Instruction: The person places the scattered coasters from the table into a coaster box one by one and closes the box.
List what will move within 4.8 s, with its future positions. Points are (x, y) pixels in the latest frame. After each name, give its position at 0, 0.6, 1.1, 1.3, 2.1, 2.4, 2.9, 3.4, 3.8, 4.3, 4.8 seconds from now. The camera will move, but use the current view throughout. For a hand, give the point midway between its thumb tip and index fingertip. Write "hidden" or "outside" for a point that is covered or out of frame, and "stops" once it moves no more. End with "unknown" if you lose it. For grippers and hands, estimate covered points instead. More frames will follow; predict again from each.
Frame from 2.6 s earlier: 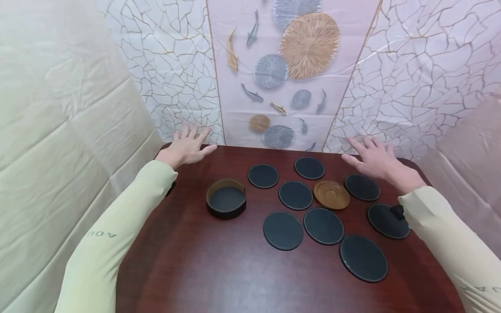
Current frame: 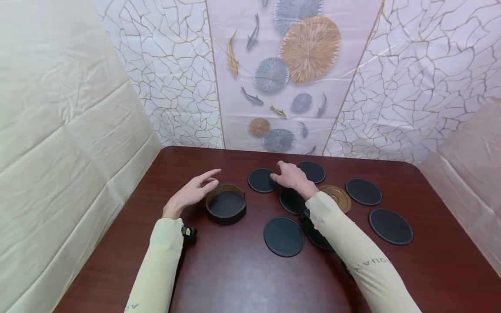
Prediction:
round black and brown coaster box: (226, 204) (226, 204) (226, 204) (226, 204) (227, 203) (229, 202) (234, 202) stops
round black coaster: (263, 180) (263, 180) (261, 181) (259, 180) (260, 179) (257, 178) (249, 181) (243, 188) (240, 194) (237, 198) (237, 201)
left hand: (225, 176) (224, 188) (221, 193) (221, 193) (221, 196) (224, 195) (229, 193) (233, 194) stops
right hand: (279, 171) (275, 179) (276, 175) (273, 175) (274, 170) (272, 170) (265, 175) (259, 180) (255, 186) (256, 193) (262, 189)

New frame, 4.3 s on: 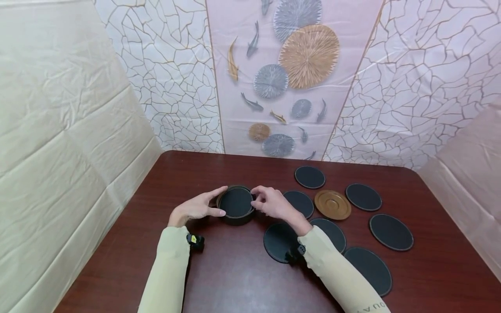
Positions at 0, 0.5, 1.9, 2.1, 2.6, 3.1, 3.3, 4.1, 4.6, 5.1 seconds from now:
right hand: (256, 198) (262, 194) (304, 178) (308, 178) (314, 180) (320, 179) (321, 178) (320, 184) (322, 174) (317, 169)

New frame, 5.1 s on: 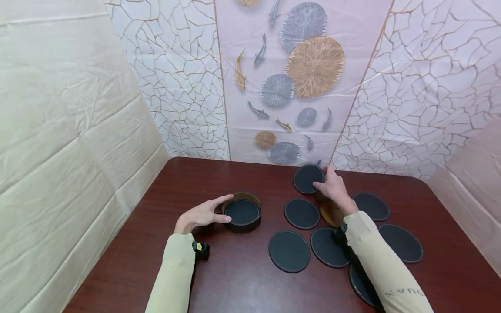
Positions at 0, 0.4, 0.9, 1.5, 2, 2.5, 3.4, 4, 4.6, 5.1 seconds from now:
round black coaster: (308, 179) (306, 178) (303, 177) (294, 176) (281, 180) (267, 188) (251, 201) (244, 207) (242, 211) (242, 211)
right hand: (323, 176) (318, 173) (316, 171) (309, 173) (298, 178) (283, 184) (267, 196) (261, 202) (265, 206) (290, 194)

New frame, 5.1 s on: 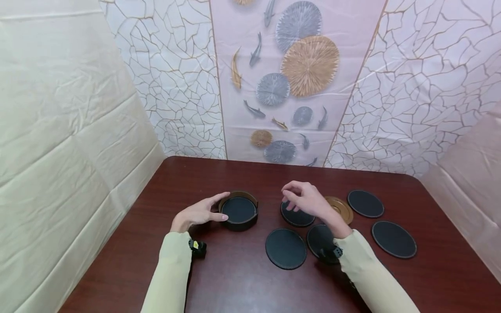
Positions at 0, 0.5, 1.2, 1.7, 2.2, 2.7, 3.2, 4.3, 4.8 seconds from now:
round black coaster: (366, 203) (366, 203) (366, 203) (366, 203) (366, 203) (366, 203) (366, 203) (366, 200) (366, 193)
right hand: (286, 192) (313, 191) (346, 191) (361, 191) (373, 193) (379, 200) (379, 208) (381, 199) (376, 188)

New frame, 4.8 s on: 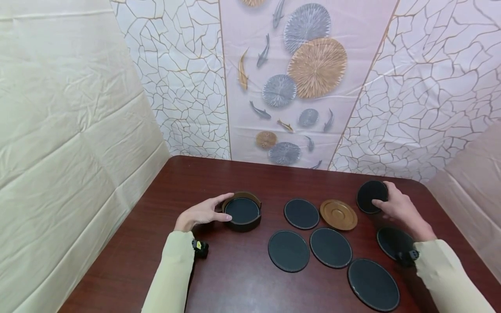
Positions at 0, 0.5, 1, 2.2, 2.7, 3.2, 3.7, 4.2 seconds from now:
round black coaster: (373, 197) (370, 193) (360, 188) (305, 180) (290, 181) (276, 185) (267, 189) (259, 194)
right hand: (382, 192) (378, 185) (368, 180) (317, 172) (301, 174) (288, 180) (280, 186) (271, 190)

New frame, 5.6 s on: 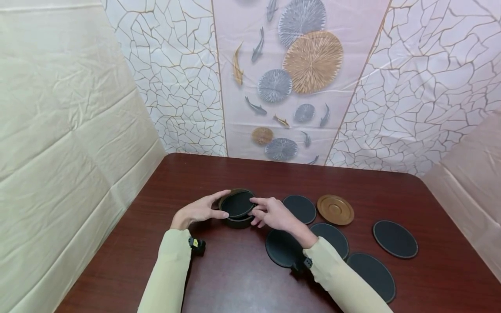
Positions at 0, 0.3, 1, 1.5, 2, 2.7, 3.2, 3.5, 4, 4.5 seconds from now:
right hand: (256, 205) (261, 205) (278, 196) (289, 193) (296, 194) (303, 198) (304, 201) stops

